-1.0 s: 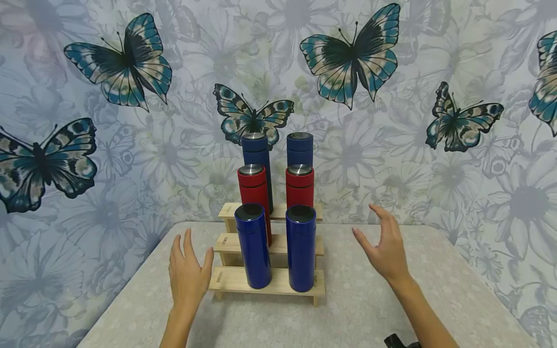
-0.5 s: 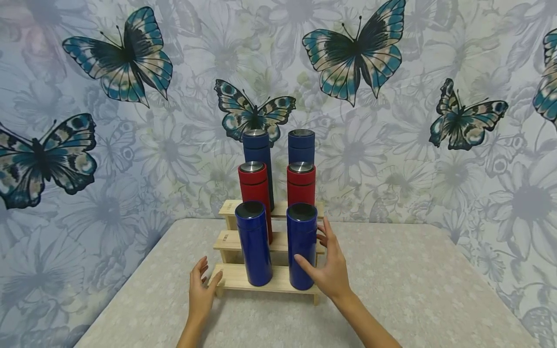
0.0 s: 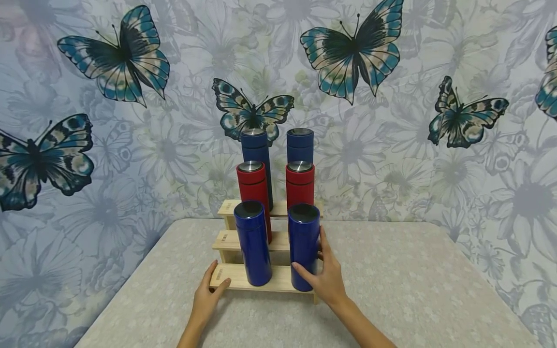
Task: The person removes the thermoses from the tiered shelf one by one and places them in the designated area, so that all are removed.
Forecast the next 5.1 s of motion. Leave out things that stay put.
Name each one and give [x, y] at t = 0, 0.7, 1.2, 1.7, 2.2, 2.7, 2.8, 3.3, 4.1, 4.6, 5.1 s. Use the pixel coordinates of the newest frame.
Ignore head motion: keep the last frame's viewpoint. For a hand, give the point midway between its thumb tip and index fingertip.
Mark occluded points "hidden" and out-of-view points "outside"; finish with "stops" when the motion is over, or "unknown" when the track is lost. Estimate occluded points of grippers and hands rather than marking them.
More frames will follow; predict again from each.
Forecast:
glossy blue thermos: [304, 248] [362, 212] [349, 213] stops
glossy blue thermos: [254, 244] [254, 244] [254, 244] [254, 244] [254, 244] [254, 244] [254, 244] [254, 244] [262, 253] [338, 212] [392, 195]
right hand: [302, 248] [357, 216] [345, 211] [345, 215] [347, 217] [336, 220] [320, 224] [258, 241] [261, 254] [334, 218] [383, 199]

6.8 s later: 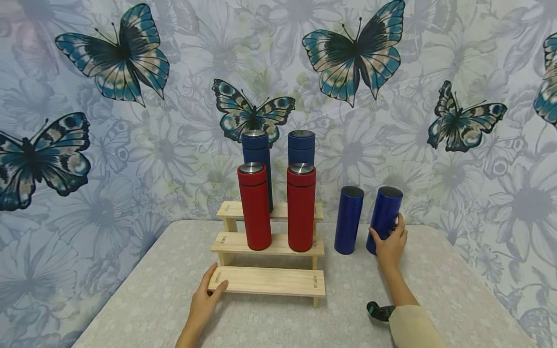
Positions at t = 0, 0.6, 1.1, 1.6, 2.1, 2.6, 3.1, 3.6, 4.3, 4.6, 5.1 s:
red thermos with steel top: [301, 208] [301, 208] [300, 207] [306, 213] [375, 219] [398, 240] [396, 243] [397, 243] [407, 236] [416, 224] [419, 223]
right hand: [377, 220] [347, 213] [297, 207] [303, 214] [371, 225] [394, 240] [393, 243] [392, 243] [402, 236] [412, 224] [416, 224]

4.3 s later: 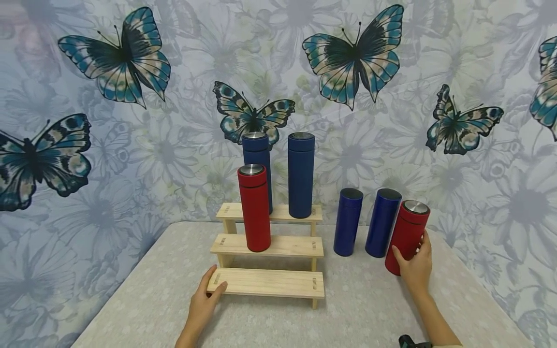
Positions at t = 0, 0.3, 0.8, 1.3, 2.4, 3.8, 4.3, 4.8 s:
red thermos with steel top: [406, 238] [415, 227] [416, 225] stops
red thermos with steel top: [255, 208] [255, 208] [255, 208] [255, 208] [258, 211] [438, 243] [437, 249] [440, 250]
right hand: [402, 238] [411, 226] [415, 226] [368, 201] [254, 208] [435, 242] [435, 247] [440, 238]

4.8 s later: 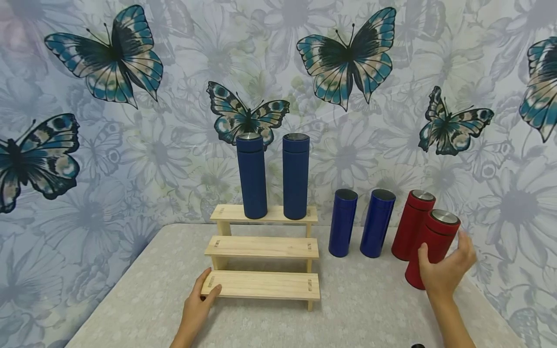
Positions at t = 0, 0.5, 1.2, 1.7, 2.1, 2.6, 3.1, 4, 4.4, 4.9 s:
matte navy thermos: [295, 177] [295, 177] [295, 177] [319, 197] [367, 226] [392, 244] stops
right hand: [434, 238] [339, 199] [292, 172] [315, 199] [361, 229] [386, 243] [385, 244] [385, 245] [389, 240] [342, 235]

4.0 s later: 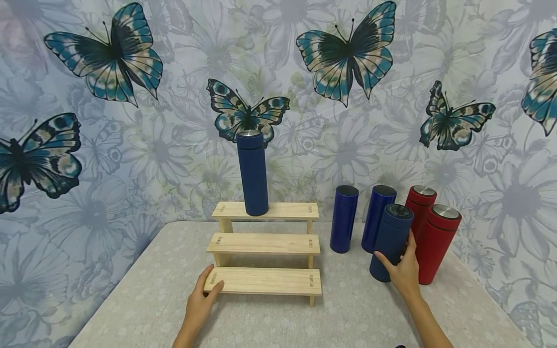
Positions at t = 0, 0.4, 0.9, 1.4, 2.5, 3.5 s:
matte navy thermos with steel top: [253, 173] [253, 173] [253, 173] [253, 173] [252, 174] [305, 206]
right hand: [385, 241] [389, 236] [343, 231] [282, 217] [252, 173] [303, 210]

